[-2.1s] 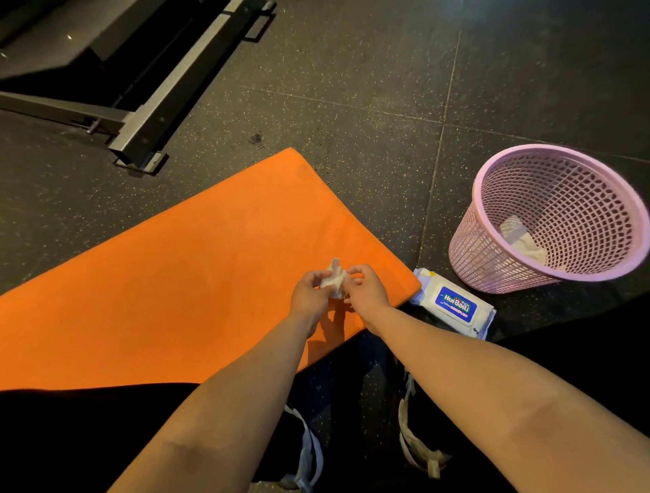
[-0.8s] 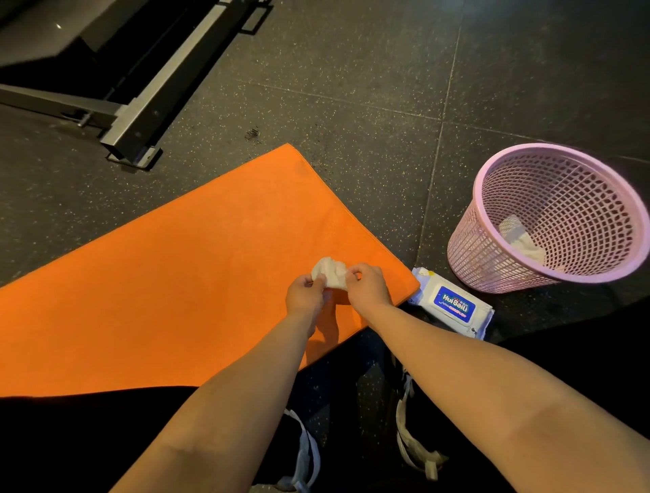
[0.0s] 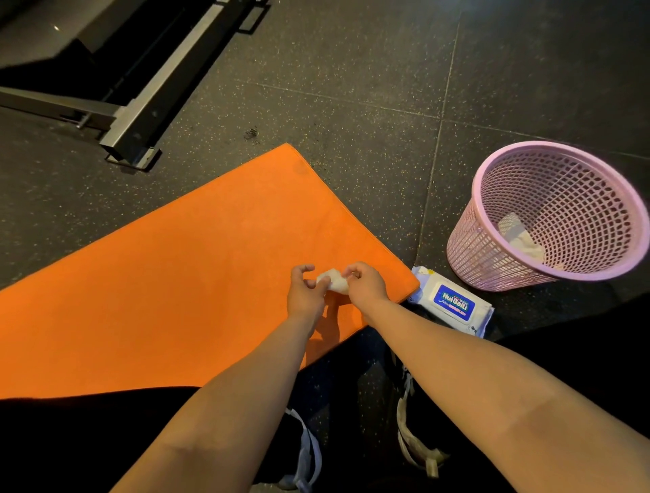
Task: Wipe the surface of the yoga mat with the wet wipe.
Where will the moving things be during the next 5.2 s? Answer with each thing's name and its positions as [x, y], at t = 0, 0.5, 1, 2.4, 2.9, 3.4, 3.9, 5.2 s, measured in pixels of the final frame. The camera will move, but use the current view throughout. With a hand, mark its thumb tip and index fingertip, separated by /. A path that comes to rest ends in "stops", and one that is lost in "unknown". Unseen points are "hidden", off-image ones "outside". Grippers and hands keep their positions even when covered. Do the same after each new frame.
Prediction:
white wet wipe: [334, 282] [338, 280] [335, 283] [331, 253] [320, 219] [309, 217] [311, 212] [288, 183]
left hand: [326, 275]/[315, 270] [329, 284]/[330, 277] [333, 286]/[330, 280] [316, 247]/[317, 242] [307, 219]/[300, 206] [303, 222]/[299, 207] [301, 223]/[297, 207] [284, 200]/[275, 187]
right hand: [353, 276]/[343, 273] [354, 272]/[345, 269] [348, 275]/[345, 272] [341, 250]/[338, 239] [324, 225]/[330, 207] [316, 226]/[314, 207] [313, 224]/[309, 208] [294, 192]/[289, 175]

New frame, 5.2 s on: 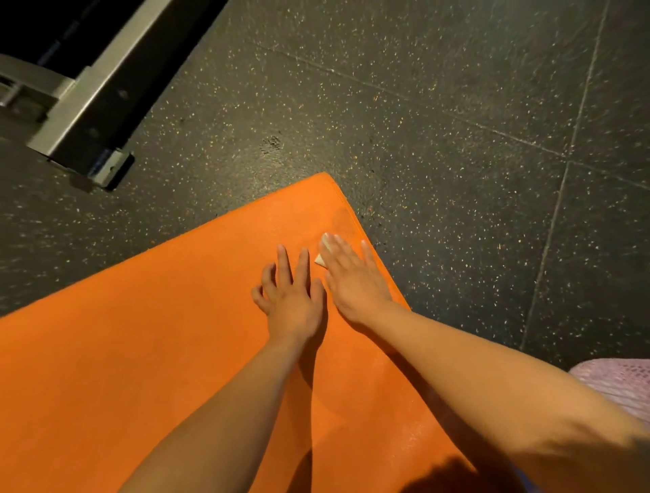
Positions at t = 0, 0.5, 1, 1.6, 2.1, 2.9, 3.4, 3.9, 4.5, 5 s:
white wet wipe: [324, 251] [338, 220] [318, 197] [306, 175] [299, 218] [361, 412] [396, 491] outside outside [410, 489]
orange yoga mat: [168, 386] [168, 386] [168, 386] [168, 386] [168, 386] [168, 386] [168, 386] [168, 386] [152, 402] [141, 406]
left hand: [315, 279]/[302, 251] [304, 252]/[291, 229] [303, 246]/[290, 218] [304, 243]/[290, 218] [300, 262]/[289, 223] [344, 446]/[337, 406] outside/[354, 490] outside outside outside
right hand: [332, 268]/[326, 237] [343, 236]/[344, 207] [314, 216]/[316, 187] [320, 201]/[307, 169] [310, 248]/[294, 215] [366, 446]/[355, 405] outside/[391, 478] outside/[412, 487] outside outside/[412, 473]

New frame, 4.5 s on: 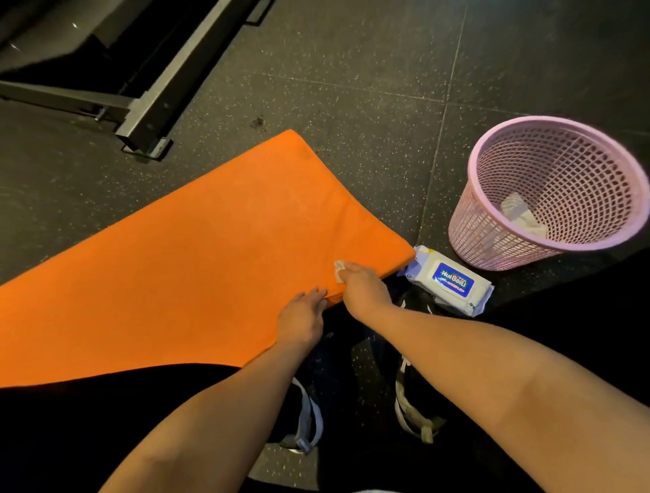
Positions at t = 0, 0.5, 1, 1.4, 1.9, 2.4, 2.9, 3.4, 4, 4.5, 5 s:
white wet wipe: [340, 270] [338, 243] [346, 273] [344, 280] [341, 277] [346, 271] [327, 284] [331, 284] [323, 292] [317, 285] [299, 285]
orange yoga mat: [193, 278] [189, 258] [195, 268] stops
left hand: [323, 299]/[324, 287] [328, 273]/[328, 261] [331, 278]/[328, 270] [327, 286]/[328, 280] [324, 291]/[325, 280] [317, 302]/[314, 284] [316, 302]/[315, 285] [312, 307]/[311, 288] [310, 305]/[307, 287] [304, 304]/[300, 282] [293, 307]/[289, 287]
right hand: [350, 282]/[341, 268] [350, 251]/[340, 241] [354, 285]/[347, 284] [357, 286]/[350, 276] [345, 285]/[338, 275] [337, 283]/[332, 276] [338, 301]/[328, 284] [343, 303]/[333, 280] [339, 311]/[320, 290] [332, 298]/[317, 278] [309, 298]/[298, 286]

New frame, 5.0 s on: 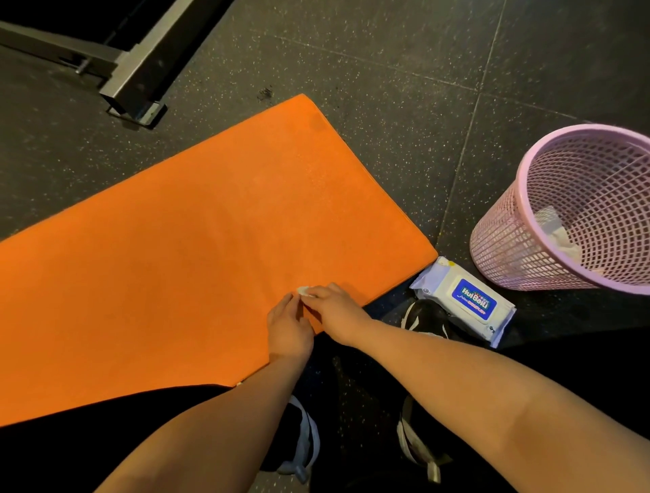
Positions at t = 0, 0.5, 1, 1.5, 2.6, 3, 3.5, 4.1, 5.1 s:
white wet wipe: [305, 292] [312, 300] [318, 303] [306, 303] [314, 268] [301, 276] [308, 257] [321, 240] [308, 240]
left hand: [296, 317]/[293, 292] [300, 320]/[300, 295] [301, 319]/[298, 297] [299, 321]/[291, 297] [298, 305]/[290, 283] [296, 304]/[290, 281] [295, 284]/[289, 266] [296, 286]/[287, 267] [284, 276]/[278, 258]
right hand: [315, 308]/[303, 291] [329, 320]/[310, 299] [335, 326]/[317, 302] [318, 320]/[307, 304] [331, 286]/[314, 263] [314, 295]/[298, 271] [323, 274]/[308, 252] [329, 267]/[323, 239] [312, 267]/[305, 239]

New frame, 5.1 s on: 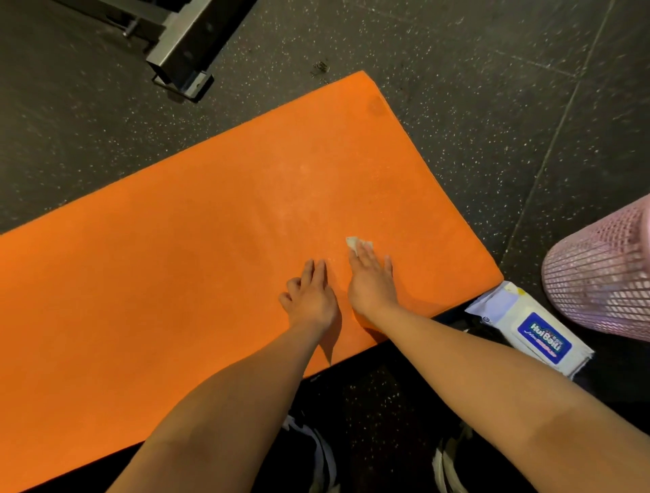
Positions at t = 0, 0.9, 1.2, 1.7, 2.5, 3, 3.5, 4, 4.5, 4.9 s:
white wet wipe: [355, 245] [362, 245] [357, 240] [356, 232] [366, 219] [377, 221] [361, 213] [364, 197] [362, 191] [346, 189]
left hand: [326, 282]/[321, 260] [328, 285]/[320, 261] [323, 276]/[320, 257] [325, 271]/[318, 249] [325, 274]/[315, 248] [330, 272]/[320, 248] [325, 255]/[315, 230] [327, 250]/[313, 227] [319, 242]/[312, 221] [321, 228]/[310, 206]
right hand: [357, 275]/[352, 243] [363, 272]/[362, 244] [361, 266]/[358, 240] [358, 262]/[357, 234] [368, 249]/[366, 219] [379, 255]/[376, 222] [367, 243]/[361, 212] [363, 226]/[361, 198] [361, 217]/[359, 190] [347, 213]/[344, 187]

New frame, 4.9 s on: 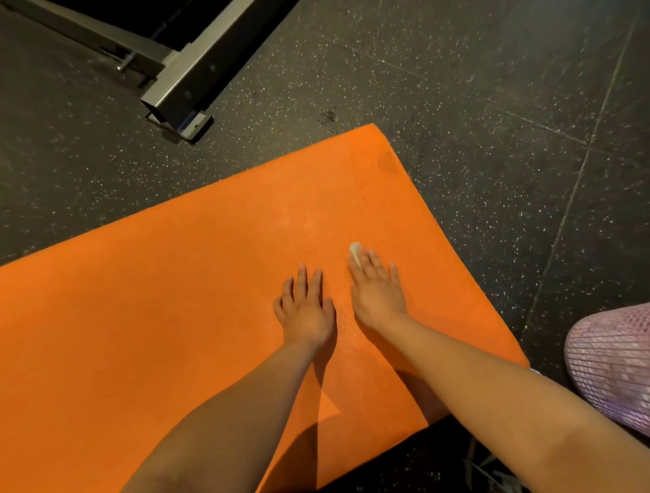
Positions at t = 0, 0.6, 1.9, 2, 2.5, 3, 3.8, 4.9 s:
white wet wipe: [356, 252] [366, 241] [321, 276] [320, 290] [366, 326] [371, 355] [377, 369] [366, 370]
left hand: [328, 295]/[316, 268] [328, 294]/[317, 265] [317, 308]/[306, 281] [322, 316]/[310, 290] [361, 327]/[365, 328] [365, 360]/[369, 371] [349, 364]/[354, 359] [353, 365]/[346, 348]
right hand: [357, 279]/[354, 250] [374, 272]/[370, 235] [327, 303]/[320, 275] [331, 316]/[320, 288] [369, 342]/[359, 302] [376, 363]/[374, 333] [398, 368]/[389, 362] [391, 357]/[389, 348]

